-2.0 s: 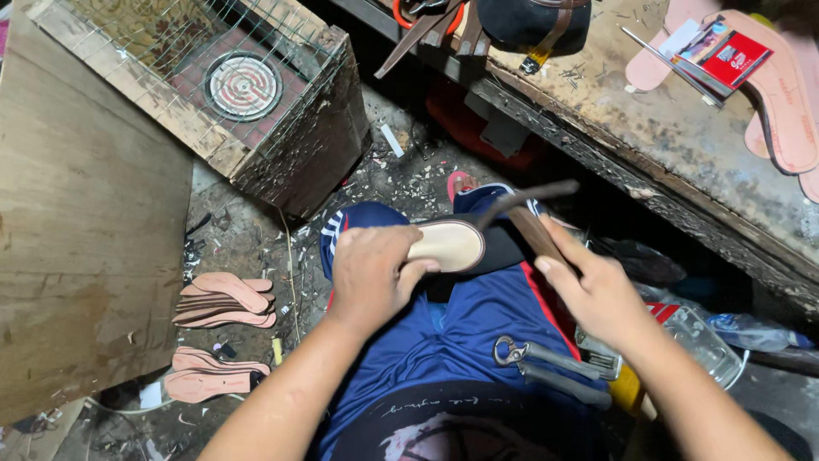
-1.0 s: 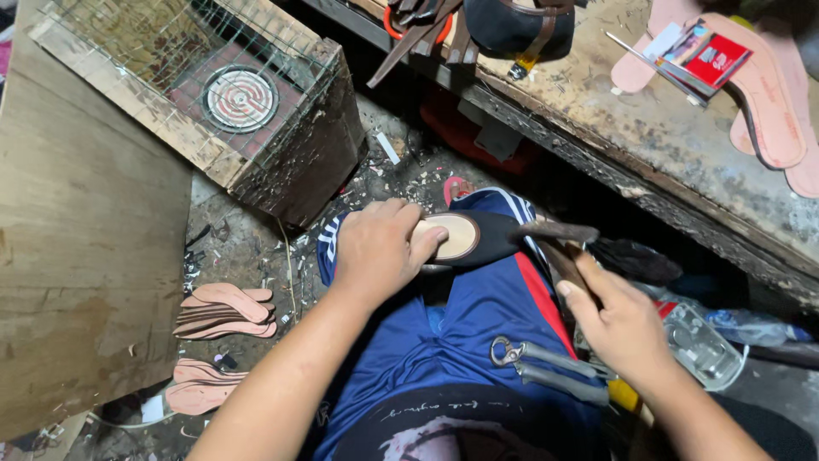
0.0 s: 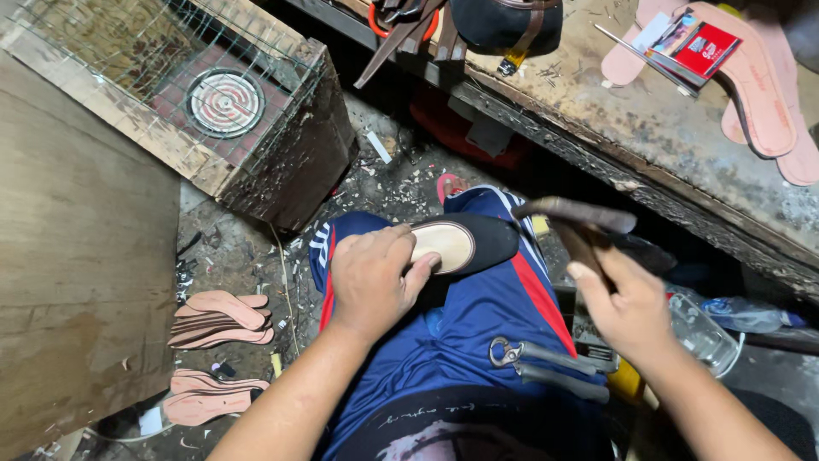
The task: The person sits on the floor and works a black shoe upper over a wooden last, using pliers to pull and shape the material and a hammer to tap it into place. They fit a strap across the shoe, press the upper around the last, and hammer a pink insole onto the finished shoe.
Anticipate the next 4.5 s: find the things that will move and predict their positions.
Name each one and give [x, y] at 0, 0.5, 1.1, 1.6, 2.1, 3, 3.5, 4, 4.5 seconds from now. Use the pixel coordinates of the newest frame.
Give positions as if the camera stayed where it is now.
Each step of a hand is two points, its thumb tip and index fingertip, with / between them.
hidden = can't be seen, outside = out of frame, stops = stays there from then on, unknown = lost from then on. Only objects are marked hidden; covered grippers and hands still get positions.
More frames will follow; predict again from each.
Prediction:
black shoe on wooden last: [435, 247] [428, 216] [438, 268] [436, 279] [435, 279] [436, 281] [405, 249] [404, 234] [423, 251]
wooden-handled cobbler's hammer: [581, 246] [550, 275] [597, 257] [564, 282] [609, 281] [596, 281] [621, 253] [576, 211] [527, 242]
left hand: [437, 260]/[414, 242] [422, 172]/[396, 192] [439, 320]/[408, 238] [437, 323]/[426, 252] [434, 319]/[422, 252] [438, 319]/[423, 252] [419, 296]/[372, 224] [418, 290]/[354, 210] [422, 285]/[420, 209]
right hand: [575, 268]/[583, 240] [529, 289]/[530, 251] [596, 288]/[600, 246] [559, 312]/[571, 268] [598, 306]/[620, 261] [593, 310]/[611, 271] [614, 300]/[628, 239] [567, 257]/[591, 202] [533, 279]/[540, 238]

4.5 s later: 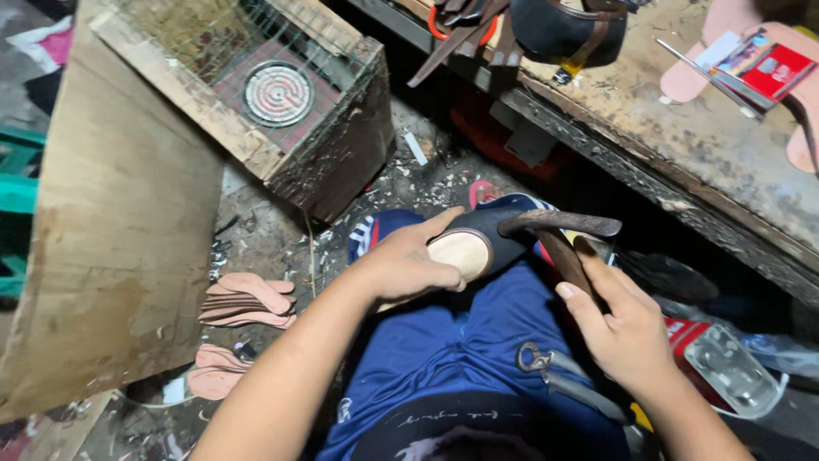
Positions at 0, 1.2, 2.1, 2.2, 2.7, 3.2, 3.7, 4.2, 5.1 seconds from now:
black shoe on wooden last: [456, 254] [464, 249] [448, 261] [447, 261] [439, 246] [454, 225] [418, 253] [467, 307] [475, 318]
wooden-handled cobbler's hammer: [563, 256] [571, 306] [548, 245] [558, 241] [616, 272] [720, 221] [752, 179] [767, 205] [767, 205]
left hand: [452, 287]/[456, 212] [458, 261]/[463, 226] [471, 293]/[471, 221] [467, 290]/[465, 226] [480, 277]/[492, 231] [464, 249]/[472, 175] [456, 261]/[429, 158] [512, 309]/[491, 234] [521, 322]/[499, 249]
right hand: [566, 294]/[578, 253] [561, 334]/[565, 303] [559, 280]/[568, 236] [559, 282]/[570, 243] [603, 310]/[627, 276] [709, 262]/[741, 221] [739, 197]/[763, 174] [512, 281]/[504, 238] [527, 285]/[512, 251]

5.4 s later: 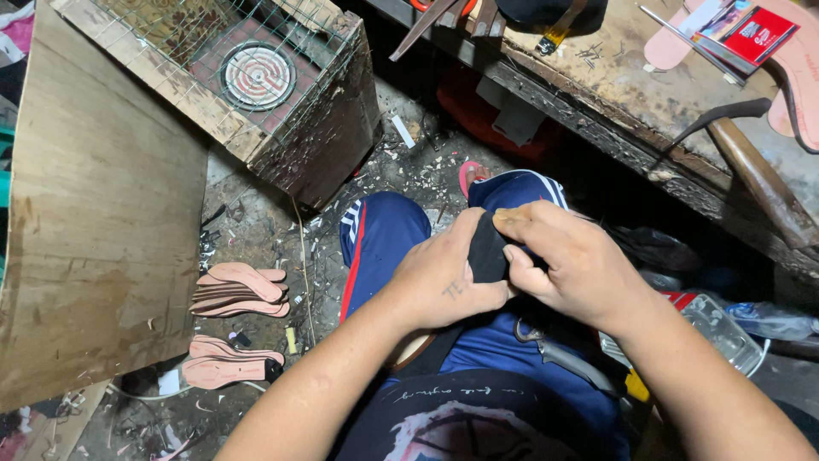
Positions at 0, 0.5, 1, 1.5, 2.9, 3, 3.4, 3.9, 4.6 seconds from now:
black shoe on wooden last: [463, 292] [462, 292] [458, 288] [461, 280] [462, 278] [456, 276] [447, 293] [458, 276] [429, 280]
left hand: [504, 293]/[486, 228] [504, 287]/[484, 231] [496, 290]/[474, 221] [497, 295]/[469, 219] [490, 299]/[469, 215] [490, 299]/[463, 212] [481, 289]/[465, 220] [479, 290]/[468, 214] [387, 188]/[451, 212]
right hand: [510, 262]/[500, 226] [511, 258]/[502, 224] [493, 261]/[485, 218] [496, 266]/[473, 214] [490, 281]/[473, 217] [488, 267]/[471, 210] [510, 218]/[486, 201] [509, 249]/[495, 211] [469, 301]/[457, 254]

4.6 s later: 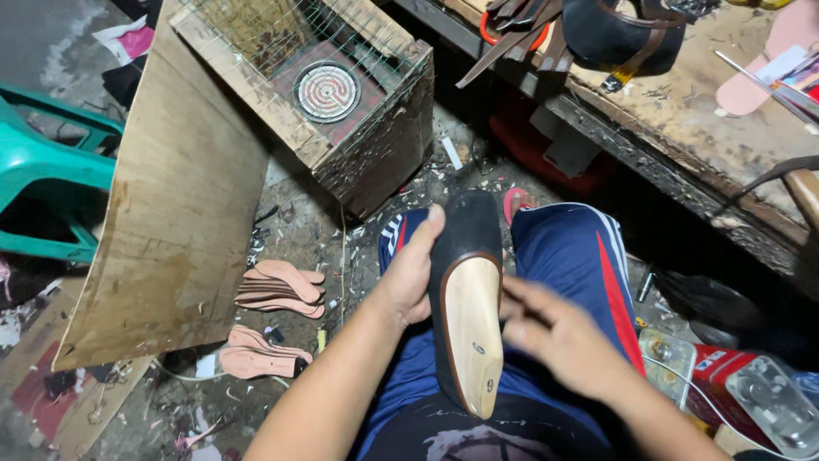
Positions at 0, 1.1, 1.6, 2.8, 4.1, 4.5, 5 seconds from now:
black shoe on wooden last: [468, 302] [500, 329] [501, 331] [501, 330] [500, 329] [498, 325] [497, 319]
left hand: [437, 207]/[498, 237] [529, 283]/[543, 267] [529, 283]/[543, 267] [527, 289]/[541, 261] [524, 289]/[536, 264] [518, 280]/[534, 258] [512, 267]/[530, 255]
right hand: [505, 328]/[498, 280] [548, 236]/[538, 219] [551, 232]/[541, 219] [544, 245]/[531, 215] [528, 254]/[521, 216] [525, 232]/[519, 215] [517, 220]/[525, 209]

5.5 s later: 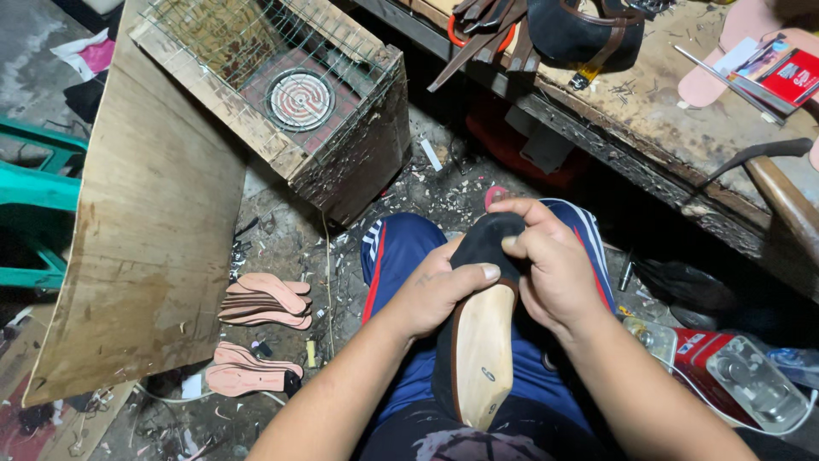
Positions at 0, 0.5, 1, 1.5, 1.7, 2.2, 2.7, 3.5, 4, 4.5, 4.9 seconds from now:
black shoe on wooden last: [480, 320] [480, 320] [483, 324] [483, 323] [480, 322] [481, 316] [498, 335] [498, 334] [446, 284] [376, 250] [391, 239]
gray-handled pincer pliers: [554, 361] [554, 361] [554, 361] [554, 361] [554, 361] [554, 361] [554, 361] [554, 361] [579, 372] [594, 378] [476, 316]
left hand: [492, 271]/[509, 250] [488, 271]/[507, 246] [495, 276]/[510, 252] [491, 276]/[507, 242] [494, 272]/[505, 247] [502, 258]/[517, 246] [549, 282]/[554, 284] [545, 282]/[552, 285] [475, 236]/[461, 200] [350, 215]/[370, 170] [366, 198]/[400, 179]
right hand: [510, 246]/[494, 212] [513, 235]/[494, 208] [503, 247]/[496, 215] [504, 237]/[495, 209] [502, 245]/[492, 211] [517, 226]/[507, 205] [568, 257]/[564, 247] [571, 238]/[563, 238] [477, 354]/[476, 277] [585, 401]/[608, 355] [490, 328]/[461, 296]

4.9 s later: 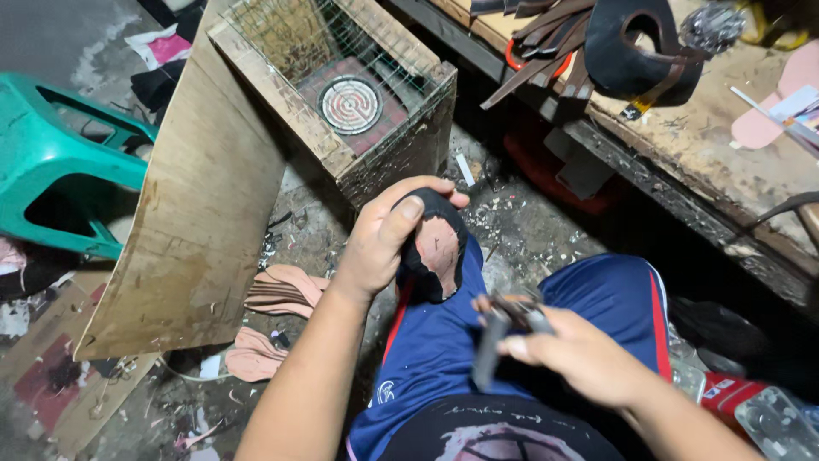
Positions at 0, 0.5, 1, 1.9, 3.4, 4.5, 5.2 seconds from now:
black shoe on wooden last: [433, 246] [458, 250] [445, 248] [396, 218] [428, 302] [439, 295] [436, 314]
gray-handled pincer pliers: [505, 330] [505, 317] [487, 315] [714, 145] [708, 159] stops
brown leather strap: [517, 79] [517, 79] [517, 79] [517, 79] [517, 79] [470, 142] [463, 250]
left hand: [416, 204]/[447, 190] [459, 235]/[486, 227] [458, 247]/[477, 231] [362, 156]/[383, 145] [439, 253]/[404, 219] [443, 204]/[437, 192] [470, 242]/[484, 233]
right hand: [517, 345]/[489, 310] [498, 307]/[464, 315] [464, 314]/[476, 339] [685, 157]/[710, 151] [536, 155]/[542, 135] [550, 74]/[558, 93] [510, 256]/[500, 237]

